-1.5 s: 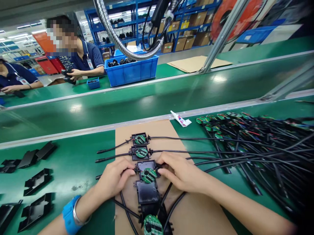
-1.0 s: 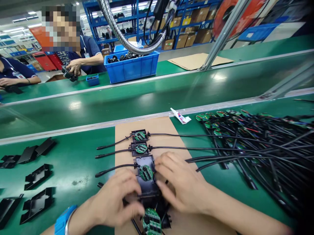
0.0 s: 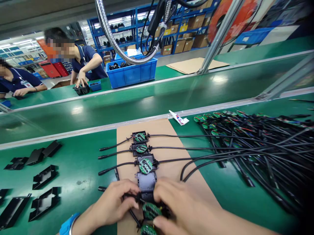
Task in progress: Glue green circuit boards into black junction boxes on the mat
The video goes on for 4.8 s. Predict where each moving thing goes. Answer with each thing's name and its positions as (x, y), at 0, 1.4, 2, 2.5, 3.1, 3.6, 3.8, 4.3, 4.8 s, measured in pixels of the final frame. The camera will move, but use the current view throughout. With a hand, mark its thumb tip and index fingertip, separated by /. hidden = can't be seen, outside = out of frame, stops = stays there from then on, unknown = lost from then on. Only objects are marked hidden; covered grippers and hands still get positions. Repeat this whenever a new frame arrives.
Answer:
white glue tube: (179, 119) (179, 119) (149, 131) (143, 140) (138, 137) (138, 138) (141, 138) (145, 136) (149, 131)
green circuit board with black cables: (152, 211) (151, 183) stops
left hand: (138, 200)/(139, 197) (126, 204)/(124, 201) (152, 139)/(150, 140) (146, 139)/(145, 146) (144, 138)/(143, 139) (142, 135)/(142, 141) (142, 138)/(146, 145) (142, 135)/(152, 147) (130, 145)/(135, 137)
right hand: (161, 217)/(161, 208) (181, 165)/(178, 164) (145, 131)/(151, 128) (146, 138)/(152, 147) (146, 141)/(146, 142) (145, 143)/(143, 140) (147, 144)/(146, 145) (147, 138)/(143, 137) (142, 128)/(146, 131)

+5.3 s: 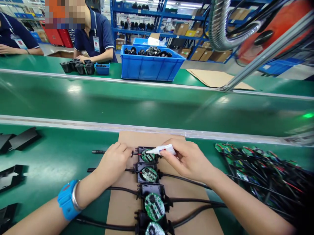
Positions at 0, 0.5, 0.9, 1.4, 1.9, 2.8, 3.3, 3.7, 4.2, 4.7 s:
white glue tube: (163, 150) (153, 153) (156, 157) (159, 156) (158, 151) (160, 168) (162, 166) (168, 167) (157, 195) (168, 213)
left hand: (124, 154)/(132, 150) (123, 152)/(131, 150) (123, 151)/(131, 148) (123, 151)/(131, 147) (126, 151)/(132, 147) (136, 219)/(150, 184) (129, 212)/(149, 185) (136, 215)/(150, 191) outside/(155, 221) outside/(151, 218)
right hand: (163, 151)/(164, 155) (151, 155)/(154, 156) (154, 159)/(158, 161) (158, 156)/(161, 160) (157, 153)/(162, 154) (157, 170)/(165, 176) (160, 167)/(165, 172) (166, 168)/(174, 174) (156, 197)/(165, 202) (167, 216)/(180, 223)

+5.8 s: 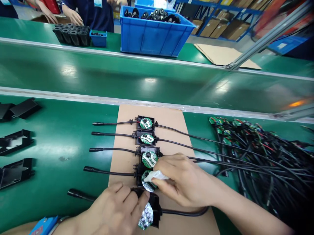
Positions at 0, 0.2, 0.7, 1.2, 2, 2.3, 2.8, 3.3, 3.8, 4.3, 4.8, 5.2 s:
white glue tube: (157, 176) (155, 177) (168, 181) (163, 172) (150, 215) (158, 231) (157, 210) (168, 214) (191, 117) (193, 109) (198, 112) (198, 112)
green circuit board with black cables: (145, 216) (145, 216) (145, 216) (145, 216) (142, 211) (143, 212) (143, 214) (142, 215) (145, 220) (145, 220) (144, 216) (156, 218)
left hand: (134, 205)/(148, 193) (135, 207)/(147, 193) (133, 205)/(147, 191) (134, 207)/(147, 193) (139, 228)/(139, 205) (136, 226)/(141, 205) (135, 225)/(141, 207) (135, 225)/(142, 206) (129, 203)/(133, 194) (125, 189)/(127, 185) (120, 204)/(121, 208) (127, 217)/(128, 220)
right hand: (155, 177)/(162, 182) (153, 179)/(161, 183) (167, 184)/(176, 189) (161, 173)/(170, 178) (150, 221)/(156, 223) outside (157, 215)/(162, 219) (167, 215)/(169, 222) (192, 114)/(191, 116) (199, 102)/(199, 107) (174, 222)/(168, 220) outside

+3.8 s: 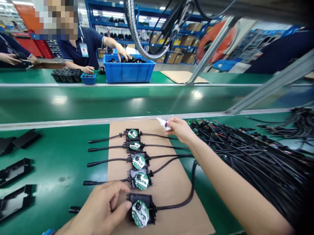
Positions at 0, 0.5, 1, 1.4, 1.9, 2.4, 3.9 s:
green circuit board with black cables: (140, 213) (140, 213) (140, 212) (148, 207) (140, 201) (138, 198) (140, 200)
left hand: (126, 201)/(129, 194) (121, 190)/(122, 188) (119, 208)/(120, 212) (125, 214)/(126, 218) (127, 205)/(127, 211) (127, 199)/(128, 201) (130, 217)/(141, 214)
right hand: (163, 122)/(163, 123) (168, 113)/(169, 116) (166, 213)/(162, 213) (180, 232)/outside (162, 224)/(155, 222) (158, 229)/(144, 217) (160, 207)/(158, 217)

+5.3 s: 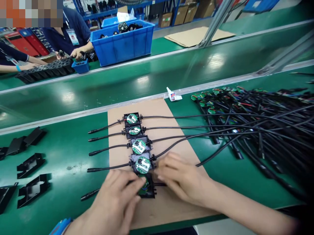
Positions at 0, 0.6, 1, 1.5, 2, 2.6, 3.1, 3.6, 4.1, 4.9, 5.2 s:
green circuit board with black cables: (143, 165) (147, 164) (150, 163) (147, 161) stops
left hand: (132, 189)/(143, 175) (127, 168)/(132, 169) (131, 165)/(136, 168) (132, 161)/(138, 162) (136, 157)/(136, 166) (133, 159)/(131, 167) (129, 164)/(137, 159) (131, 164)/(137, 158) (130, 170)/(141, 157) (137, 172)/(146, 170) (138, 174)/(152, 162)
right hand: (162, 172)/(156, 173) (169, 162)/(164, 162) (175, 169)/(174, 177) (164, 171)/(153, 162) (161, 171)/(153, 169) (159, 170)/(155, 171) (159, 172)/(154, 171) (159, 173)/(151, 169) (158, 172)/(150, 168) (165, 164)/(162, 169) (165, 160)/(156, 155)

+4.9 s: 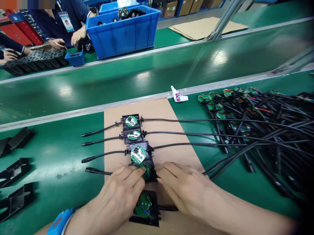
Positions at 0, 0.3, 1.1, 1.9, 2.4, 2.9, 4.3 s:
green circuit board with black cables: (145, 171) (144, 169) (144, 170) (145, 169) (141, 168) (141, 170) (144, 180)
left hand: (135, 187)/(145, 183) (136, 189)/(152, 174) (140, 187)/(152, 172) (139, 188)/(154, 173) (137, 197)/(151, 174) (127, 173)/(131, 174) (127, 155)/(131, 156)
right hand: (167, 178)/(163, 184) (167, 173)/(157, 165) (167, 178)/(157, 164) (164, 169)/(159, 175) (166, 167)/(159, 175) (133, 192)/(131, 175) (162, 162)/(158, 164)

